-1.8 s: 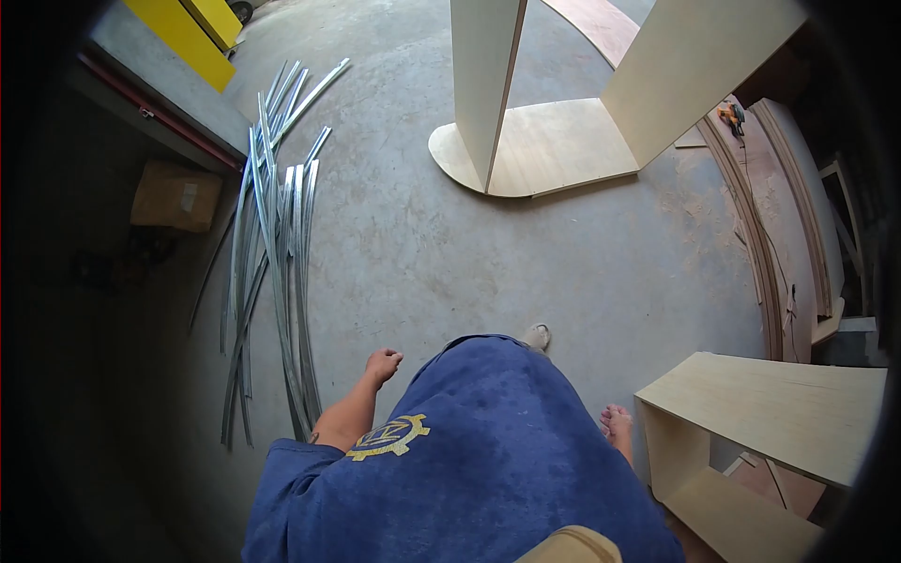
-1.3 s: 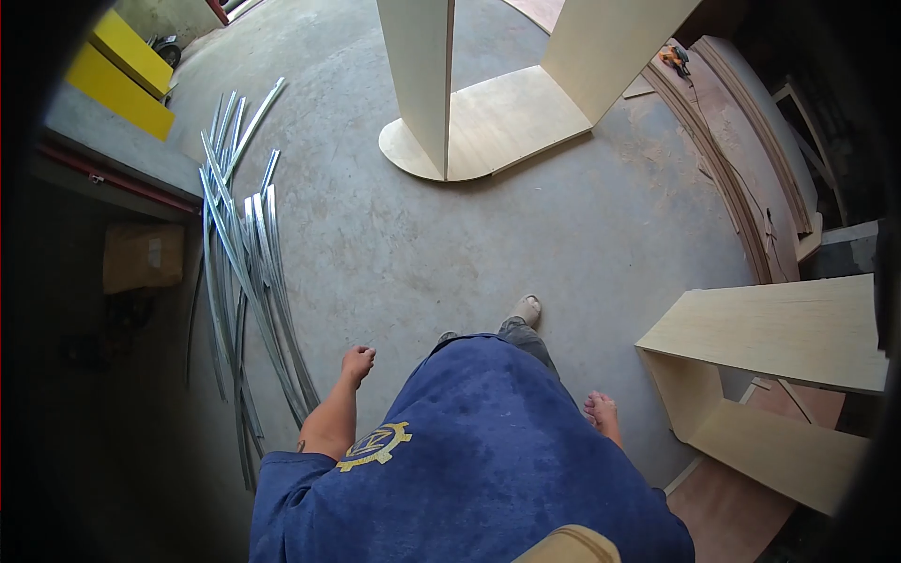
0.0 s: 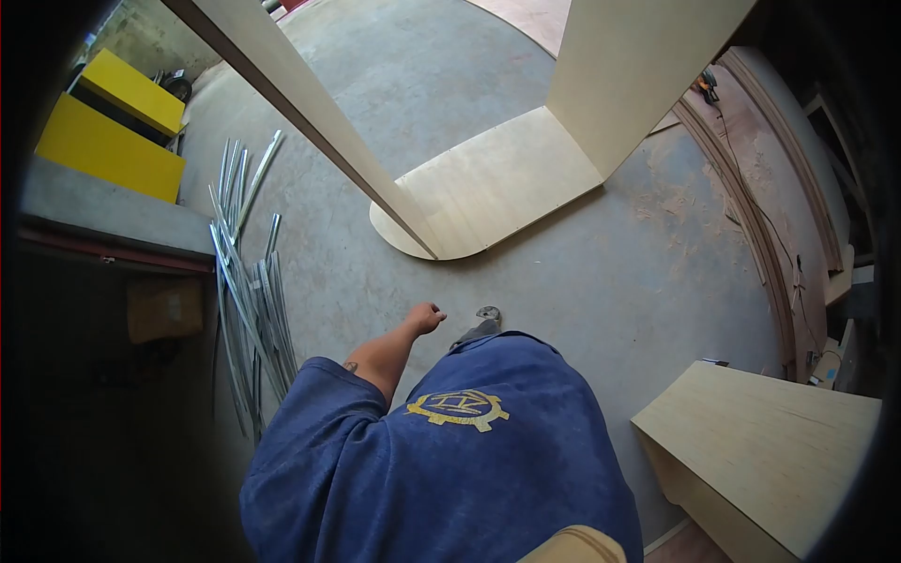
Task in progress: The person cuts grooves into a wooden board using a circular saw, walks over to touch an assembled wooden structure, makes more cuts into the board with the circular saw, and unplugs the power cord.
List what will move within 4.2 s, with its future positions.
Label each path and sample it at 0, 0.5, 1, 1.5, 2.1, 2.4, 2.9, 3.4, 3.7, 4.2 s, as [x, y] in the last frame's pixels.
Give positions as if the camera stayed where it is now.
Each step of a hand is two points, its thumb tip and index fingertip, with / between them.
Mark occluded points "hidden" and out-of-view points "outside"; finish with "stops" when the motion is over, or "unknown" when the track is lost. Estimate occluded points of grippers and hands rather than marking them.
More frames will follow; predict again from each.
left hand: [445, 315]/[437, 313] [464, 264]/[457, 264] [514, 261]/[505, 264] [602, 212]/[590, 213] [656, 168]/[644, 168] [714, 141]/[706, 141] [683, 121]/[673, 122] [715, 113]/[707, 115] [711, 100]/[703, 102] [704, 72]/[703, 75]
right hand: [606, 443]/[603, 444] [605, 421]/[602, 422] [656, 375]/[650, 378] [693, 357]/[687, 358] [730, 317]/[722, 323] [746, 273]/[741, 278] [754, 259]/[749, 264] [784, 188]/[781, 191] [757, 172]/[755, 179] [740, 168]/[751, 177]

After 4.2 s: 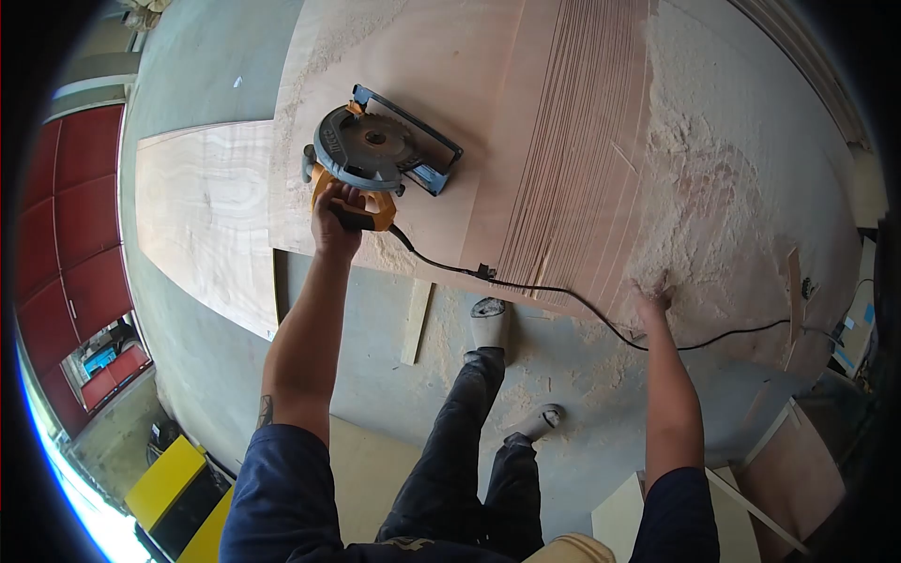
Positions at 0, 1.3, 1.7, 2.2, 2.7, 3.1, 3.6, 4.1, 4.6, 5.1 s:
orange and grey circular saw: [373, 155] [476, 320] [471, 315] [469, 296] [479, 255] [489, 213] [502, 168] [512, 126] [523, 71] [531, 30]
left hand: [333, 182]/[343, 182] [453, 347]/[447, 345] [446, 342]/[441, 343] [448, 322]/[442, 318] [457, 279]/[448, 272] [467, 228]/[456, 222] [480, 169]/[469, 165] [492, 118]/[482, 117] [512, 48]/[496, 54] outside/[510, 7]

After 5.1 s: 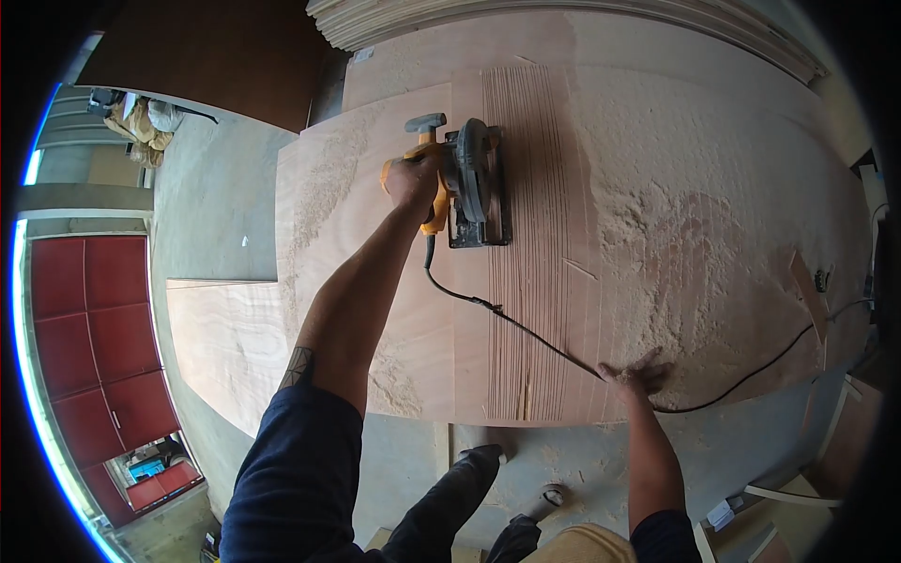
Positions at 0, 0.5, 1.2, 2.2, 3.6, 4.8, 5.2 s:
orange and grey circular saw: [456, 179] [454, 140] [454, 87] [451, 56] [473, 467] [474, 417] [474, 385]
left hand: [428, 159]/[426, 169] [428, 125]/[426, 134] [429, 71]/[426, 79] [430, 37]/[428, 47] [458, 482]/[457, 479] [455, 425]/[447, 414] [454, 385]/[445, 376]
right hand: [603, 367]/[663, 350] [600, 232]/[648, 242] [602, 236]/[641, 252] [602, 240]/[637, 258] [682, 539]/[694, 533] [639, 555]/[641, 552] [639, 551]/[641, 547]

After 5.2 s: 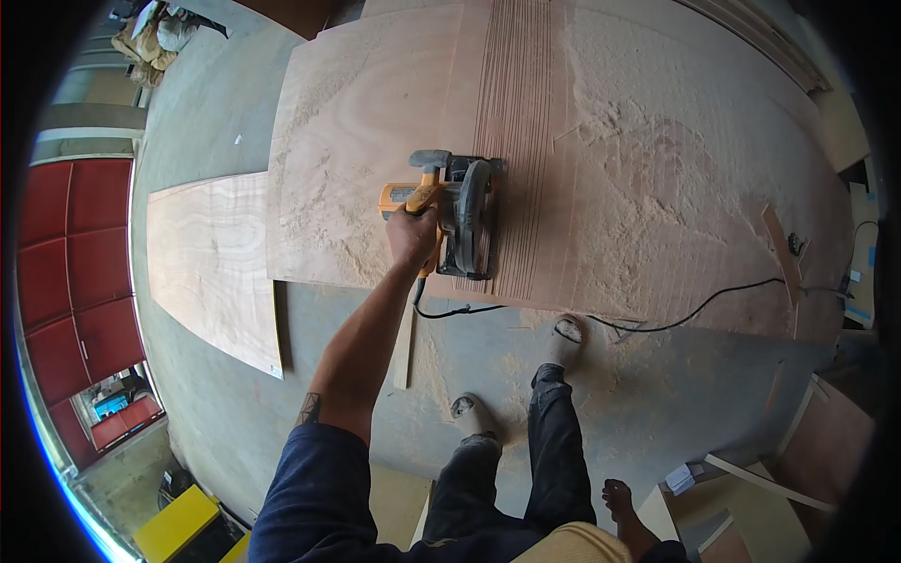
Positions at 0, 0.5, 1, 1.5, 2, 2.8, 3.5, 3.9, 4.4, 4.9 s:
orange and grey circular saw: [450, 213] [456, 166] [465, 127] [469, 91] [475, 58] [481, 11] outside outside outside [408, 140]
black power cord: [619, 328] [619, 328] [619, 328] [580, 326] [632, 171] [617, 115] [621, 120] [618, 116] [618, 114] [607, 195]
left hand: [432, 206]/[423, 204] [438, 157]/[427, 159] [438, 121]/[433, 125] [446, 77]/[444, 85] [453, 43]/[444, 50] [463, 0]/[453, 9] outside outside outside [375, 145]/[377, 147]
right hand: [605, 482]/[606, 480] [609, 488]/[608, 486] [619, 366]/[614, 376] [602, 318]/[590, 319] [630, 161]/[656, 143] [589, 101]/[640, 121] [589, 103]/[625, 129] [589, 98]/[617, 128] [588, 100]/[640, 121] [598, 184]/[630, 171]

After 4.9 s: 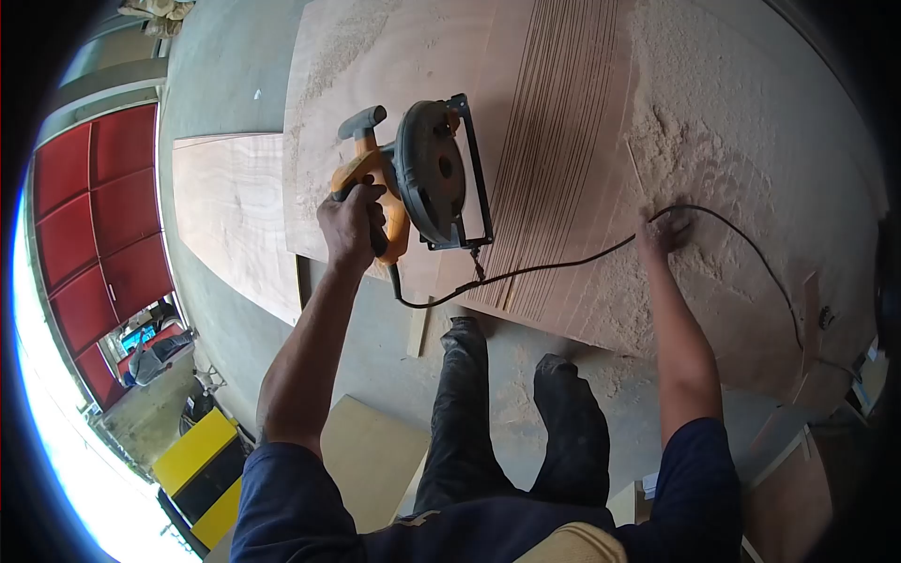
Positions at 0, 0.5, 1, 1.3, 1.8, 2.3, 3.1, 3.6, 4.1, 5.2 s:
orange and grey circular saw: [411, 176] [439, 327] [440, 329] [440, 324] [445, 293] [455, 252] [470, 173] [477, 139] [488, 88] outside
black power cord: [648, 222] [619, 289] [618, 291] [620, 289] [623, 287] [623, 285] [623, 287] [624, 286] [646, 239] [666, 153]
left hand: [370, 187]/[374, 184] [415, 345]/[415, 340] [417, 350]/[416, 345] [416, 342]/[414, 335] [419, 309]/[418, 301] [425, 260]/[422, 251] [441, 170]/[436, 167] [450, 132]/[446, 130] [464, 73]/[457, 75] outside
right hand: [642, 207]/[680, 201] [607, 283]/[645, 268] [609, 282]/[649, 269] unknown

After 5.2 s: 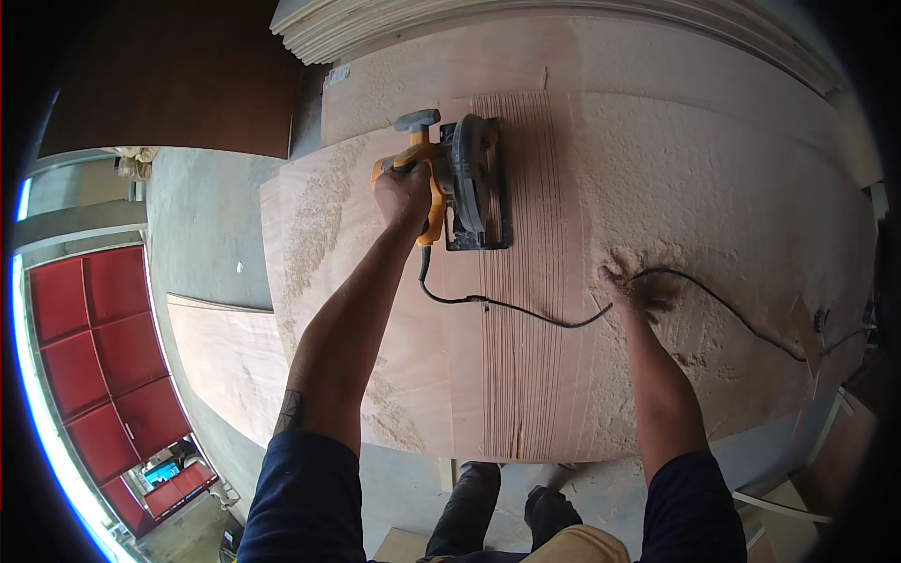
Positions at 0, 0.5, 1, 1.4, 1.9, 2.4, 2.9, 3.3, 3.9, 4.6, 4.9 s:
orange and grey circular saw: [450, 177] [449, 126] [449, 88] [447, 81] [398, 212] [434, 488] [478, 502] [483, 464] [486, 443] [486, 409] [487, 395]
black power cord: [631, 279] [631, 282] [629, 283] [632, 284] [622, 276] [645, 441] [641, 426] [622, 410] stops
left hand: [419, 169]/[415, 170] [420, 111]/[416, 118] [420, 70]/[414, 81] [417, 63]/[419, 73] [356, 212]/[360, 209] [411, 502]/[411, 497] [460, 515]/[458, 507] [464, 477]/[464, 474] [465, 458]/[467, 453] [463, 418]/[464, 414] [463, 400]/[463, 398]
right hand: [598, 271]/[638, 278] [599, 273]/[639, 285] [604, 278]/[643, 288] [603, 280]/[630, 287] [598, 268]/[639, 275] [631, 448]/[656, 426] [631, 431]/[646, 412] [607, 411]/[643, 398] stops

